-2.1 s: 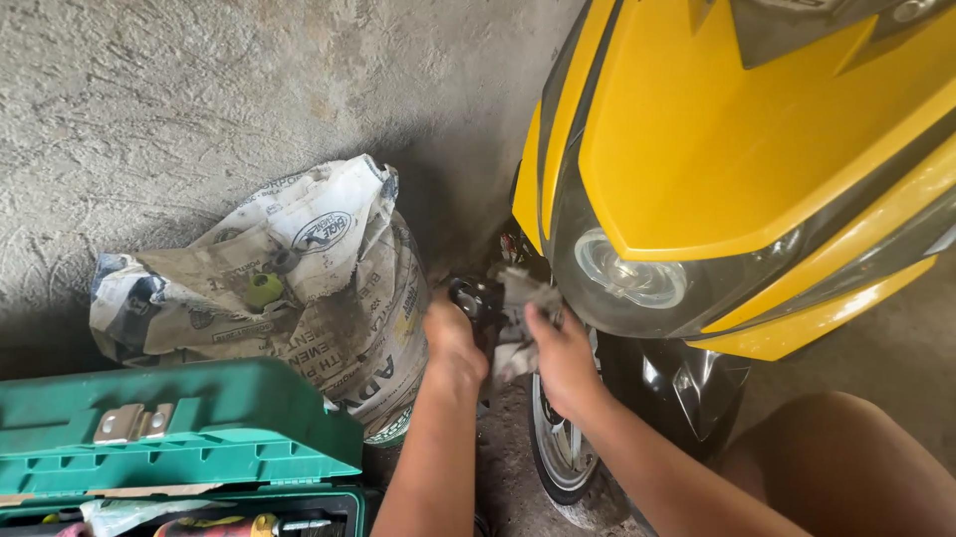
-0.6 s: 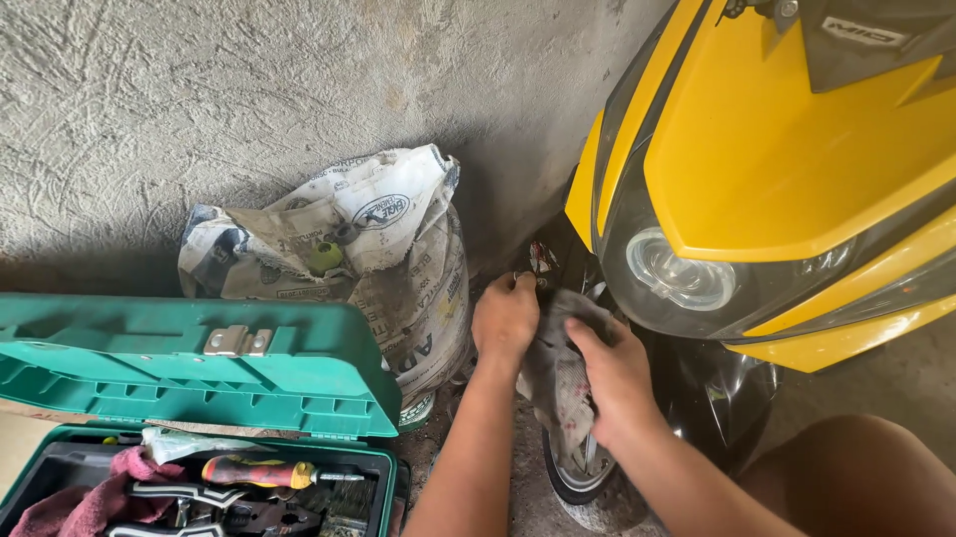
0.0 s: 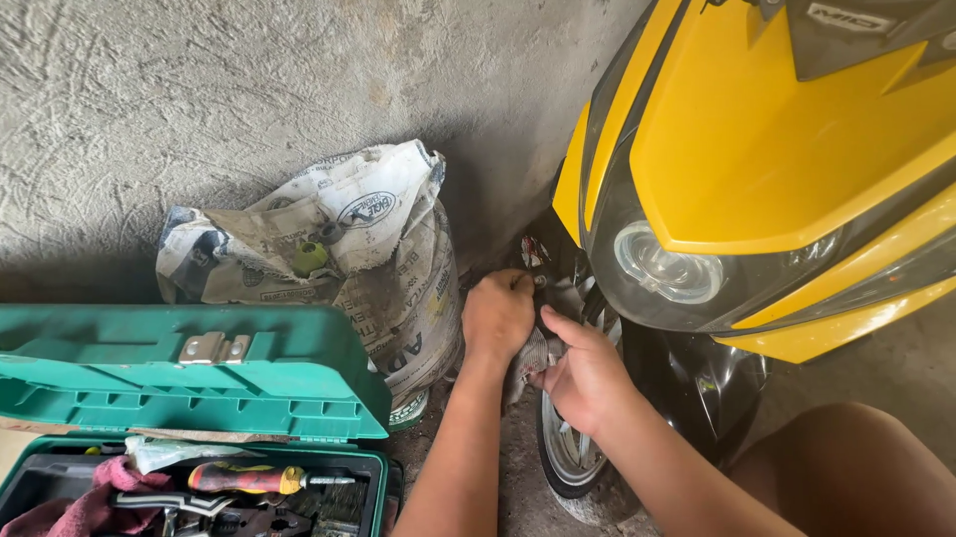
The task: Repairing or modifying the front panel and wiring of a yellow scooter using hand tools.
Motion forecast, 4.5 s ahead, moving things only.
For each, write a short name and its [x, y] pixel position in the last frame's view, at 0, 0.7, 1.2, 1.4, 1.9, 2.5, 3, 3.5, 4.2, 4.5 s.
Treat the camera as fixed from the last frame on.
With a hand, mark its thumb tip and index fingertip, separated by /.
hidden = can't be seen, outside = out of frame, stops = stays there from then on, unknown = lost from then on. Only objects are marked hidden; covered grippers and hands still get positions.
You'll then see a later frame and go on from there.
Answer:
dirty grey rag: [538, 346] [537, 330] [537, 322] [532, 329] [542, 320] [544, 317] [544, 306] [534, 334] [523, 357] [538, 377]
left hand: [526, 280]/[527, 281] [516, 273]/[523, 268] [515, 275]/[517, 266] [512, 272]/[513, 263] [516, 272]/[519, 264] [517, 271]/[519, 265] [518, 275]/[522, 266] [513, 278]/[520, 272] [509, 278]/[511, 278] [510, 280]/[516, 282]
right hand: [550, 312]/[541, 310] [531, 326]/[522, 316] [530, 323]/[521, 316] [530, 320]/[532, 300] [543, 309]/[533, 299] [538, 314]/[529, 306] [544, 320]/[553, 255] [538, 333]/[534, 284] [527, 363]/[524, 347] [576, 317]/[564, 311]

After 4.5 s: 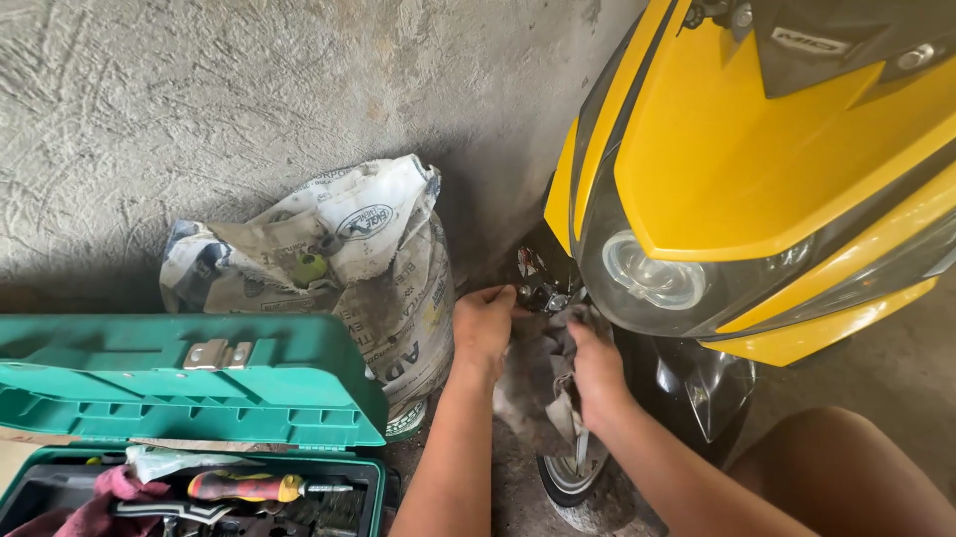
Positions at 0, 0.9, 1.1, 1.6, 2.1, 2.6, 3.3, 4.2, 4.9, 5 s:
dirty grey rag: [538, 380] [550, 368] [545, 368] [533, 362] [533, 374] [535, 370] [526, 345] [524, 344] [524, 358] [525, 358]
black scooter part with metal bracket: [538, 301] [545, 303] [541, 297] [530, 283] [536, 295] [532, 287] [520, 289] [534, 284] [536, 295] [536, 295]
left hand: [509, 286]/[515, 288] [483, 308]/[481, 285] [490, 301]/[484, 287] [505, 273]/[503, 271] [534, 277]/[529, 266] [544, 275]/[533, 262] [517, 280]/[508, 277] [501, 270]/[487, 273] [502, 287]/[500, 283] [502, 289]/[501, 284]
right hand: [573, 321]/[562, 315] [562, 292]/[550, 298] [565, 284]/[545, 298] [560, 274]/[531, 290] [542, 299]/[527, 304] [536, 296]/[519, 298] [533, 291]/[527, 284] [526, 298]/[545, 270] [530, 309]/[549, 280] [530, 310]/[549, 280]

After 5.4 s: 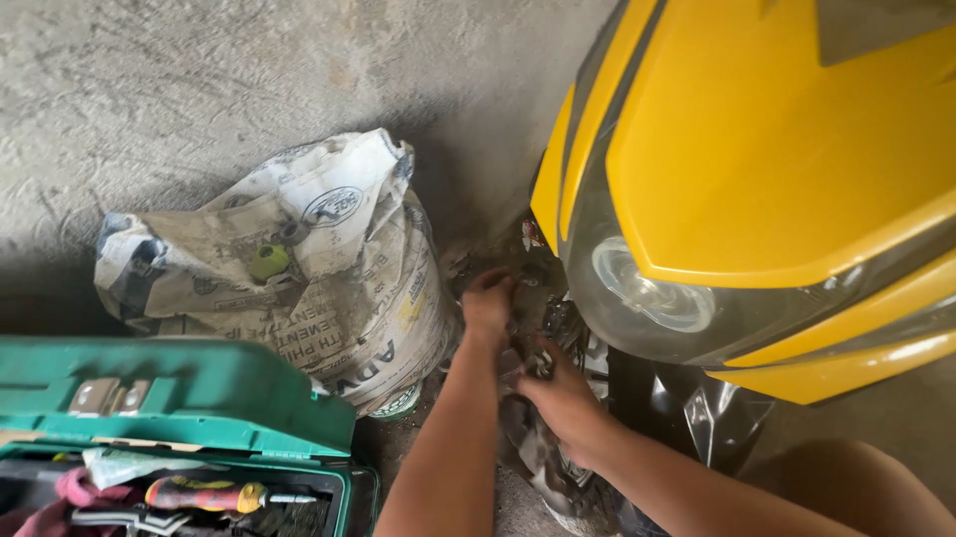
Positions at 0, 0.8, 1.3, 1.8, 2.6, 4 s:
dirty grey rag: [538, 447] [550, 483] [554, 479] [544, 471] [551, 489] outside
black scooter part with metal bracket: [535, 362] [546, 408] [547, 398] [546, 395] [508, 457] outside
left hand: [508, 282]/[509, 269] [505, 270]/[500, 257] [505, 264]/[511, 266] [496, 269]/[508, 284] [515, 467]/[510, 428] outside
right hand: [512, 382]/[525, 340] [520, 426]/[525, 384] [524, 415]/[530, 377] [523, 407]/[529, 376] [586, 471]/[557, 397] outside

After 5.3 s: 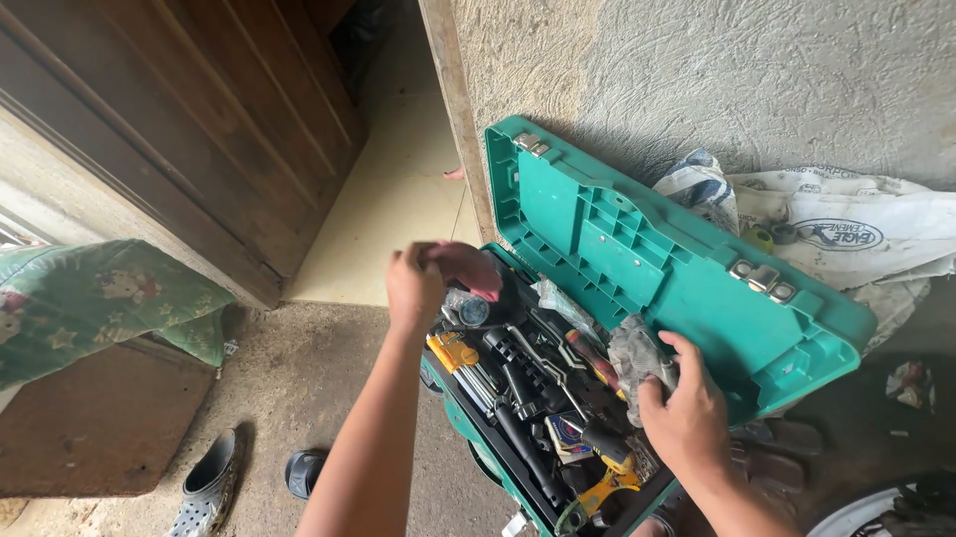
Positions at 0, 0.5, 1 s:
pink cloth: [466, 268] [487, 286] [481, 283]
left hand: [426, 260]/[428, 242] [461, 317]/[473, 293] [478, 315]/[472, 306]

